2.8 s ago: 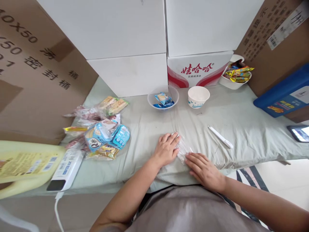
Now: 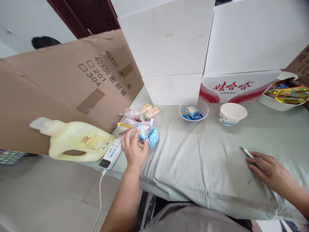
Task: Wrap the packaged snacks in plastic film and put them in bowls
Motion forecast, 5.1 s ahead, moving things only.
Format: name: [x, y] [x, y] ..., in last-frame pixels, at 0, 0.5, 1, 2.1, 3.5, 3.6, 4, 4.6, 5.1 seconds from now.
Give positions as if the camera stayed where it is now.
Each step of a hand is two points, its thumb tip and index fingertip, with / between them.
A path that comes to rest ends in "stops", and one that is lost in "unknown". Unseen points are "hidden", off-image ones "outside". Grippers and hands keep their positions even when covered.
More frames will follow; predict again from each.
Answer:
light blue cracker packets: [142, 131] [128, 129] [202, 156] [196, 156] [208, 149] [210, 152] [194, 128] [200, 113] [194, 112]
clear plastic film: [142, 131] [130, 127] [206, 159] [195, 156] [210, 157] [206, 166] [200, 157] [200, 154] [205, 158]
white pen-shaped cutter: [253, 159] [253, 160] [253, 160] [276, 170] stops
left hand: [148, 141]/[144, 133] [129, 135]/[126, 126] [197, 155]/[197, 151] [187, 147]/[184, 146] [204, 162]/[213, 158] [203, 159]/[211, 151] [195, 133]/[195, 130] [201, 120]/[205, 117] [189, 155]/[192, 149]
right hand: [249, 165]/[245, 160] [250, 168]/[244, 161] [253, 167]/[243, 159] [198, 165]/[199, 149] [224, 160]/[217, 150] [220, 158]/[215, 146] [215, 158]/[215, 146] [215, 158]/[215, 146] [221, 173]/[221, 165]

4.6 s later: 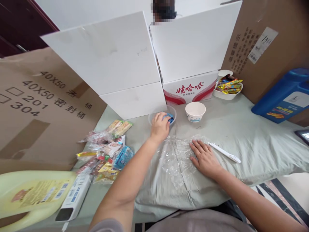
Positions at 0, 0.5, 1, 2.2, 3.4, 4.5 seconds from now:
clear plastic film: [178, 158] [181, 160] [182, 163] [181, 151] [182, 154] [181, 150]
left hand: [170, 124]/[173, 121] [167, 162]/[170, 155] [174, 154]/[171, 140] [159, 145]/[159, 144] [156, 170]/[160, 170] [168, 162]/[165, 147]
right hand: [192, 156]/[190, 145] [198, 170]/[197, 161] [187, 146]/[192, 130] [203, 140]/[202, 137] [210, 163]/[206, 162] [197, 166]/[196, 144]

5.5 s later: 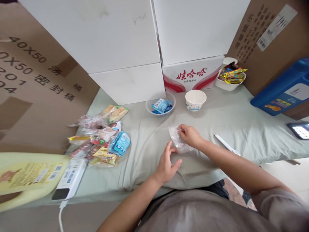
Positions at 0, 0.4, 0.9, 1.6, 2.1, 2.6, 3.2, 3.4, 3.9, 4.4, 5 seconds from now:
bright blue snack packets: [120, 144] [120, 144] [120, 144] [120, 144] [120, 144] [120, 144] [120, 144] [120, 144] [122, 140] [186, 149] [184, 147]
clear plastic film: [121, 145] [121, 145] [121, 145] [121, 145] [121, 145] [121, 145] [121, 145] [121, 145] [124, 140] [187, 148] [186, 145]
white pen-shaped cutter: [226, 145] [226, 145] [226, 145] [226, 145] [226, 145] [226, 145] [226, 145] [226, 145] [228, 147] [212, 143] [217, 138]
left hand: [180, 160]/[172, 142] [174, 138]/[175, 138] [174, 137]/[179, 132] [177, 141]/[183, 132] [177, 138]/[178, 134] [173, 140]/[175, 132] [174, 138]/[175, 134] [174, 137]/[176, 133] [125, 144]/[119, 139] [189, 161]/[187, 150] [168, 142]/[168, 142]
right hand: [180, 132]/[178, 130] [177, 133]/[176, 128] [179, 165]/[176, 146] [186, 148]/[185, 149] [180, 131]/[182, 132] [183, 139]/[178, 139] [192, 108]/[192, 108] [192, 106]/[192, 106] [218, 138]/[217, 132] [209, 141]/[205, 137] [212, 138]/[209, 135]

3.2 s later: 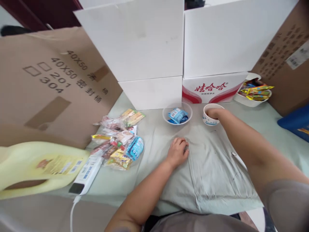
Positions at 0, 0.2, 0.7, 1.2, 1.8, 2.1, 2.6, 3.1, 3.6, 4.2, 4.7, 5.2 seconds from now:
bright blue snack packets: [135, 148] [135, 148] [138, 145] [201, 165] [199, 162] [199, 163] [199, 163] [199, 163] [187, 155] [162, 118] [173, 108] [173, 110]
clear plastic film: [136, 149] [136, 149] [139, 145] [202, 164] [200, 160] [192, 158] [188, 171] [189, 174] [181, 183] [180, 175] [186, 162] [188, 183]
white pen-shaped cutter: [239, 160] [239, 160] [250, 171] [232, 164] [237, 158] [252, 163] stops
left hand: [187, 150]/[189, 146] [187, 149]/[189, 145] [139, 149]/[135, 143] [203, 179]/[202, 167] [182, 154]/[182, 154] [176, 154]/[173, 145] [184, 194]/[183, 195] [193, 170]/[196, 155] [184, 153]/[184, 148] [159, 119]/[155, 121] [173, 108]/[171, 100] [170, 166]/[172, 157]
right hand: [207, 120]/[207, 120] [208, 119]/[207, 119] [236, 157]/[235, 151] [227, 161]/[222, 155] [230, 157]/[226, 153] [213, 159]/[210, 149] [205, 202]/[206, 204] [202, 196]/[202, 196] [203, 190]/[201, 191] [203, 183]/[202, 184] [203, 181]/[202, 180] [210, 190]/[206, 186]

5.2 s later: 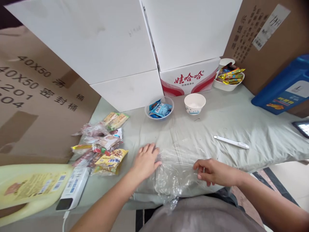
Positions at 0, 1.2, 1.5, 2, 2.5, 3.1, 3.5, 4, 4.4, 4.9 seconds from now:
clear plastic film: [178, 173] [179, 163] [181, 161] [181, 162] [180, 147] [177, 150] [185, 149] [179, 150] [180, 150] [177, 144]
left hand: [160, 161]/[161, 152] [158, 165]/[158, 147] [157, 200]/[165, 182] [150, 166]/[153, 167] [157, 149]/[154, 149] [153, 148]/[150, 151] [180, 163]/[180, 146] [167, 167]/[164, 146] [153, 171]/[159, 170] [152, 148]/[154, 146]
right hand: [196, 174]/[193, 171] [193, 143]/[193, 132] [225, 201]/[207, 168] [211, 166]/[207, 167] [205, 148]/[205, 142] [202, 143]/[203, 139] [209, 137]/[210, 134] [195, 156]/[193, 138] [211, 162]/[206, 160] [202, 137]/[201, 136]

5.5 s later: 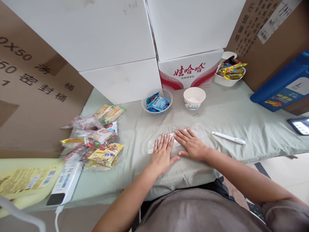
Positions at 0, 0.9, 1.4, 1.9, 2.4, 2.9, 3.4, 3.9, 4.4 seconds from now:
clear plastic film: [175, 140] [183, 159] [172, 145] [173, 147] [175, 146] [175, 147] [173, 145] [171, 138] [167, 138]
left hand: [177, 155]/[173, 138] [182, 169]/[187, 161] [171, 170]/[171, 150] [169, 143]/[170, 142] [169, 143]/[173, 135] [169, 145]/[175, 136] [172, 147]/[173, 133] [168, 142]/[171, 138] [166, 143]/[167, 135]
right hand: [179, 151]/[176, 135] [209, 185]/[202, 188] [171, 133]/[169, 132] [171, 133]/[169, 131] [183, 152]/[181, 146] [183, 170]/[176, 158] [178, 152]/[176, 154] [171, 133]/[173, 134] [171, 141]/[168, 141]

